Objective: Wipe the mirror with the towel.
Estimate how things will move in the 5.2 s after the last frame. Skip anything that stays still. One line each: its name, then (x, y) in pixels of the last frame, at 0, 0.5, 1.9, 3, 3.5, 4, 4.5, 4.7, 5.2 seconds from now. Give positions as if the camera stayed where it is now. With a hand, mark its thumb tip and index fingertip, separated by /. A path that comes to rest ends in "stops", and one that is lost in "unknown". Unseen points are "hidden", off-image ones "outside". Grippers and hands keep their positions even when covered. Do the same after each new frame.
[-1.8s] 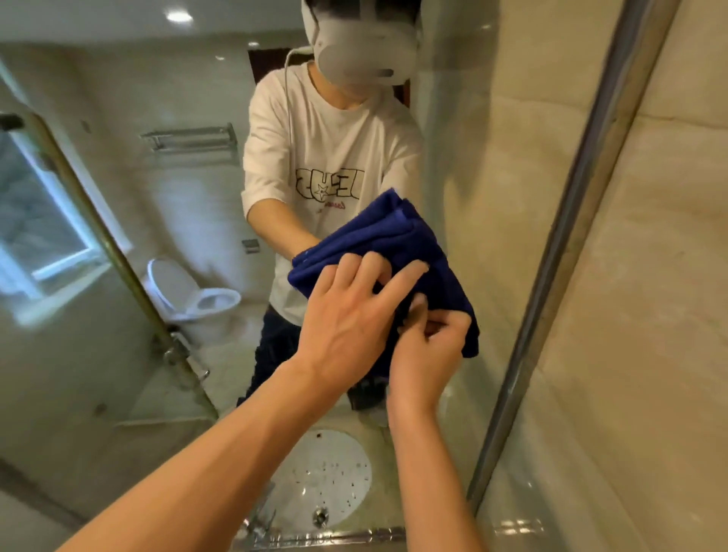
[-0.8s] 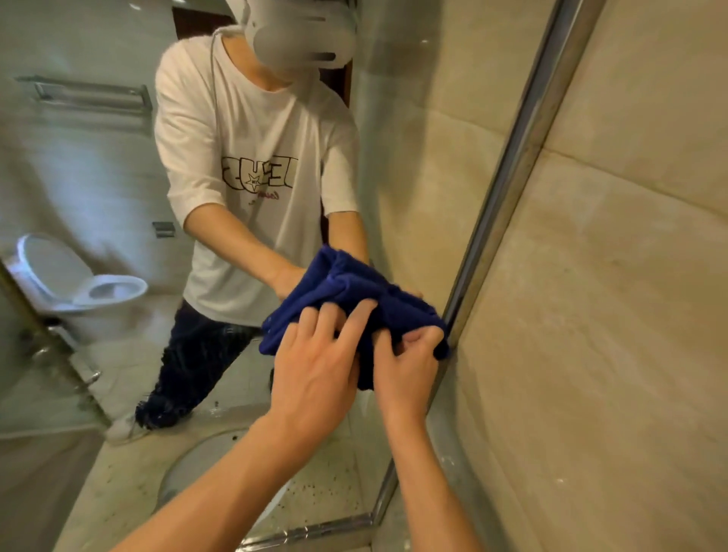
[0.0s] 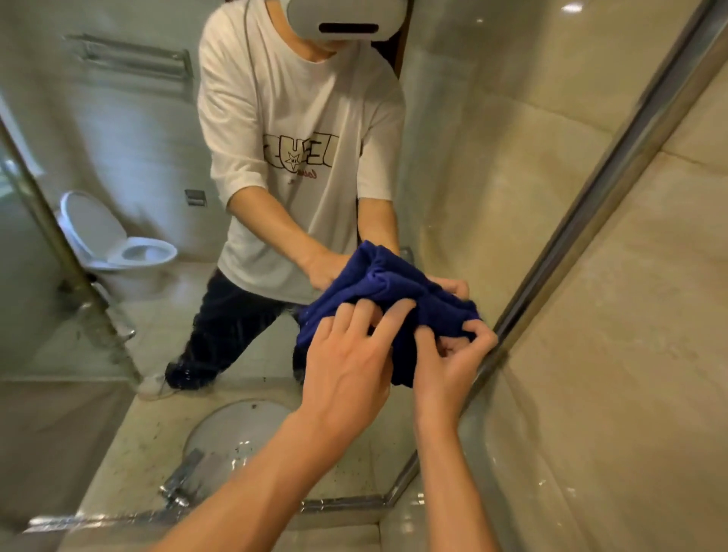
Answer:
dark blue towel: (387, 313) (226, 311) outside outside (298, 341) (418, 358) (358, 278) (313, 334) (97, 248)
left hand: (383, 349)/(400, 298) (221, 323)/(188, 292) outside (11, 334)/outside (304, 362)/(283, 333) (432, 382)/(423, 345) (344, 299)/(333, 260) (302, 352)/(292, 325) (57, 254)/(19, 234)
right hand: (422, 326)/(458, 319) (238, 310)/(274, 293) outside (31, 324)/(37, 310) (336, 351)/(354, 334) (453, 362)/(475, 348) (393, 280)/(425, 263) (345, 340)/(371, 325) (145, 249)/(169, 230)

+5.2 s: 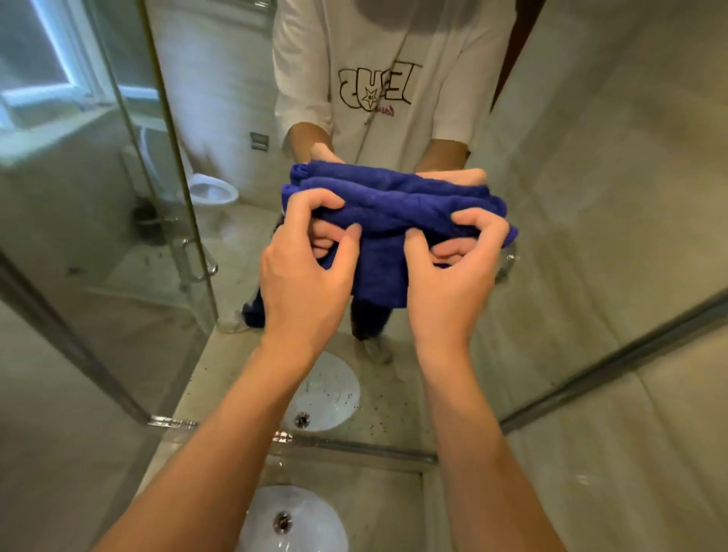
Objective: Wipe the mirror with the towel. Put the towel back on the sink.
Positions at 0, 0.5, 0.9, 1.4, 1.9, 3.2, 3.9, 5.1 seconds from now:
dark blue towel: (389, 228) (225, 278) (219, 288) (154, 391) (135, 437) (88, 357) outside outside
left hand: (356, 228)/(342, 209) (198, 274)/(135, 254) (174, 275)/(156, 287) (114, 349)/(140, 344) (113, 402)/(143, 398) (30, 357)/outside outside outside
right hand: (415, 232)/(455, 221) (249, 280)/(267, 275) (239, 282)/(292, 291) (202, 377)/(198, 392) (162, 444)/(154, 453) (155, 357)/(152, 346) outside/(33, 89) (25, 132)/(12, 134)

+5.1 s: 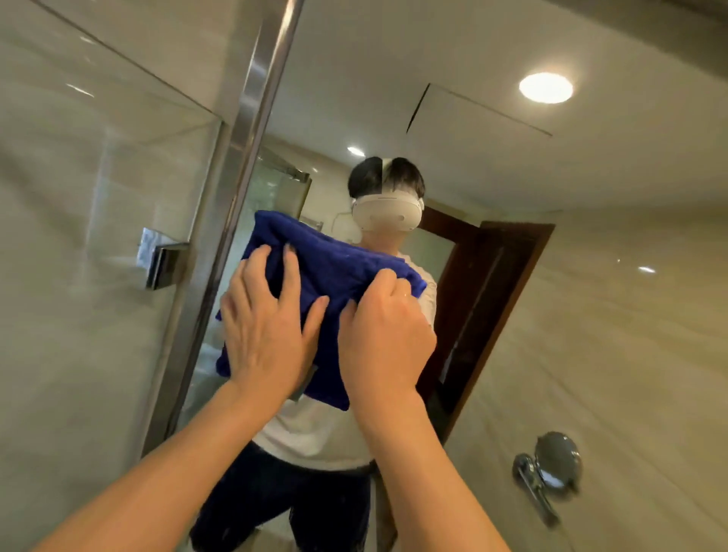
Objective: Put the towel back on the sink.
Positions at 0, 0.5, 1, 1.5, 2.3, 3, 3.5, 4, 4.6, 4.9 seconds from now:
dark blue towel: (322, 305) (314, 305) (286, 389) (363, 282) (284, 421) (258, 425) (373, 450) (403, 482) (475, 337) (488, 386)
left hand: (316, 295)/(280, 247) (310, 288)/(295, 243) (278, 372)/(269, 326) (357, 272)/(356, 209) (275, 409)/(271, 366) (251, 409)/(239, 369) (369, 435)/(367, 394) (397, 467)/(393, 427) (475, 327)/(479, 268) (495, 384)/(521, 334)
right hand: (358, 299)/(370, 299) (347, 301)/(360, 275) (301, 376)/(329, 341) (386, 262)/(418, 223) (305, 408)/(323, 385) (280, 403)/(297, 376) (397, 437)/(423, 409) (425, 468)/(451, 442) (503, 334)/(538, 303) (512, 393)/(553, 377)

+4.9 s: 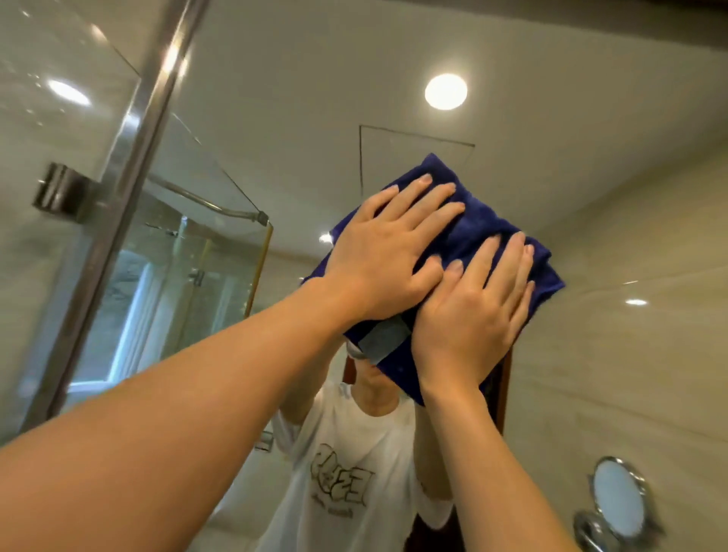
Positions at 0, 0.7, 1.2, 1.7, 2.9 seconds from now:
dark blue towel: (438, 273) (428, 364) (403, 478) (438, 493) outside
left hand: (439, 254)/(452, 201) (426, 353)/(416, 291) (417, 461)/(400, 395) (450, 483)/(430, 414) outside
right hand: (462, 264)/(502, 238) (466, 354)/(491, 319) (455, 465)/(473, 411) (499, 490)/(521, 442) outside

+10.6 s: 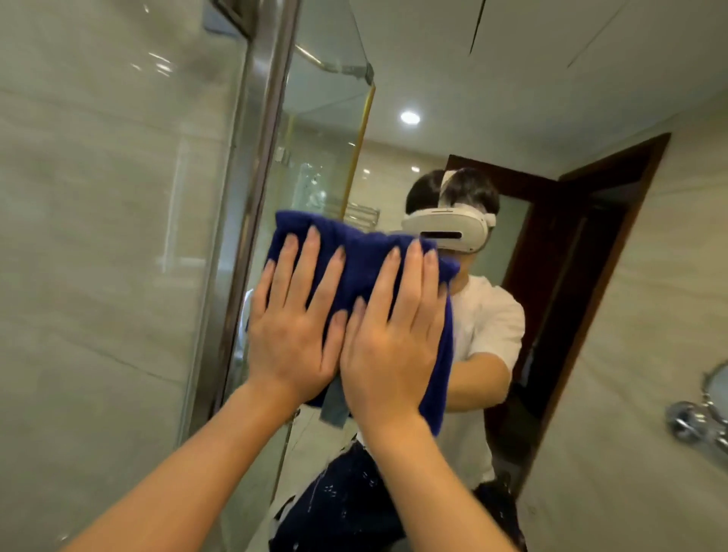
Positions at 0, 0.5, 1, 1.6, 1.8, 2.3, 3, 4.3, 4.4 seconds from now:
dark blue towel: (350, 313) (321, 326) (311, 421) (443, 342) (422, 446) (494, 381) (604, 423) outside outside
left hand: (341, 300)/(330, 245) (312, 313)/(297, 259) (304, 427)/(291, 377) (434, 351)/(430, 295) (416, 456)/(420, 403) (498, 382)/(493, 326) (604, 421)/(611, 360) outside outside

